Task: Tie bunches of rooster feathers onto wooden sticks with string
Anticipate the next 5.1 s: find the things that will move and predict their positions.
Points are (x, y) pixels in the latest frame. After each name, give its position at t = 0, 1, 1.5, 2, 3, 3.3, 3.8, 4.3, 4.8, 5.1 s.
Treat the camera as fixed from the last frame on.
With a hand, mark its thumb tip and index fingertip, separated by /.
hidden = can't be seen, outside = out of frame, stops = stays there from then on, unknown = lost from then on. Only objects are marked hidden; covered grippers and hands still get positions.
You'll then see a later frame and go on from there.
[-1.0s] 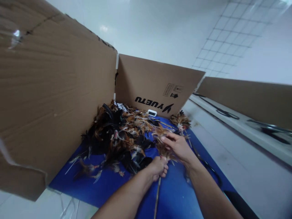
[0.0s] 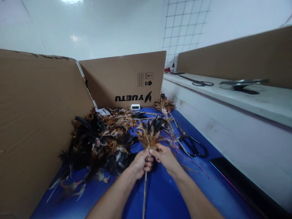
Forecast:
wooden stick with tied feathers: (149, 148) (147, 149) (147, 152) (146, 155) (150, 156) (151, 158) (150, 156) (149, 150) (150, 149) (148, 145)
small brown feather bunch: hidden hidden (117, 153) (123, 143) (150, 150) hidden hidden hidden hidden hidden
right hand: (150, 149)/(154, 152) (150, 148)/(150, 145) (120, 150)/(120, 152) (121, 144)/(122, 144) (152, 151)/(148, 155) (153, 153)/(149, 156) (152, 155)/(148, 155) (153, 143)/(152, 141) (146, 151)/(147, 153) (143, 146)/(144, 151)

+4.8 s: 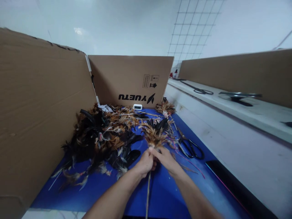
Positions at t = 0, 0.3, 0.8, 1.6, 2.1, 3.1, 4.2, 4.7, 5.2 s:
wooden stick with tied feathers: (153, 146) (152, 142) (154, 144) (155, 143) (163, 143) (163, 146) (153, 146) hidden hidden
left hand: (156, 147)/(158, 154) (156, 146)/(156, 152) (161, 152)/(157, 154) (160, 147)/(156, 152) (168, 153)/(163, 155) (162, 151)/(164, 158) (159, 155)/(153, 158) unknown
right hand: (151, 147)/(150, 150) (147, 143)/(147, 148) (150, 143)/(147, 148) (153, 144)/(149, 146) (156, 141)/(153, 148) (159, 143)/(150, 147) (152, 144)/(146, 150) (130, 149)/(127, 149) (121, 144)/(120, 147)

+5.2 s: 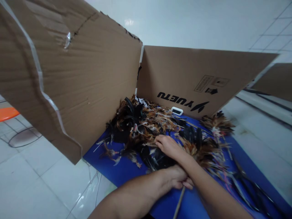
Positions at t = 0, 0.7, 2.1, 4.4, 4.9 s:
wooden stick with tied feathers: hidden (192, 161) (202, 167) hidden hidden
small brown feather bunch: (153, 143) (213, 193) (203, 163) hidden hidden
right hand: (158, 142)/(156, 145) (228, 198)/(218, 191) (210, 170)/(203, 174) (140, 129)/(138, 130) (131, 131)/(131, 132)

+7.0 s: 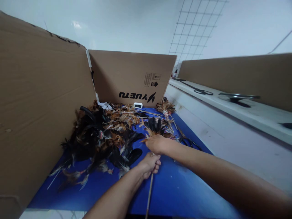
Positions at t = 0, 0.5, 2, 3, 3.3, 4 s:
wooden stick with tied feathers: (155, 153) (154, 149) (159, 145) stops
left hand: (163, 153)/(159, 157) (162, 151)/(158, 156) (155, 144)/(161, 154) (160, 147)/(161, 156) (162, 151)/(159, 156) (167, 152)/(159, 157)
right hand: (152, 151)/(148, 151) (158, 139)/(155, 135) (157, 143)/(150, 147) (158, 144)/(149, 146) (158, 145)/(149, 147) (156, 144)/(150, 147)

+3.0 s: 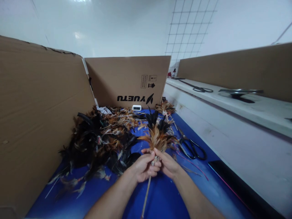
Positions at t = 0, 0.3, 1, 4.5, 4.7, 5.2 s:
wooden stick with tied feathers: (156, 149) (156, 149) (157, 148) hidden (147, 151) (147, 153)
small brown feather bunch: hidden hidden hidden (122, 133) (142, 139) (148, 141)
left hand: (156, 151)/(158, 160) (158, 155)/(156, 160) (162, 157)/(156, 161) unknown
right hand: (154, 148)/(145, 151) (154, 149)/(145, 151) (152, 148)/(146, 152) (120, 138)/(123, 137) (142, 142)/(145, 142) (149, 148)/(150, 149)

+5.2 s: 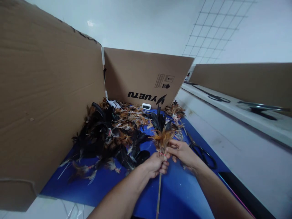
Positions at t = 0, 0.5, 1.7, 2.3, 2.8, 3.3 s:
wooden stick with tied feathers: (162, 152) (163, 152) (165, 150) (168, 150) (166, 149) (168, 148)
left hand: (173, 156)/(170, 159) (176, 164)/(171, 160) (175, 162)/(167, 160) (174, 162)/(172, 164) (175, 162)/(172, 162) (168, 152)/(173, 162)
right hand: (165, 148)/(166, 149) (165, 148)/(169, 150) (176, 151)/(177, 151) (162, 152)/(163, 159) (160, 146)/(157, 151) (162, 145)/(159, 151)

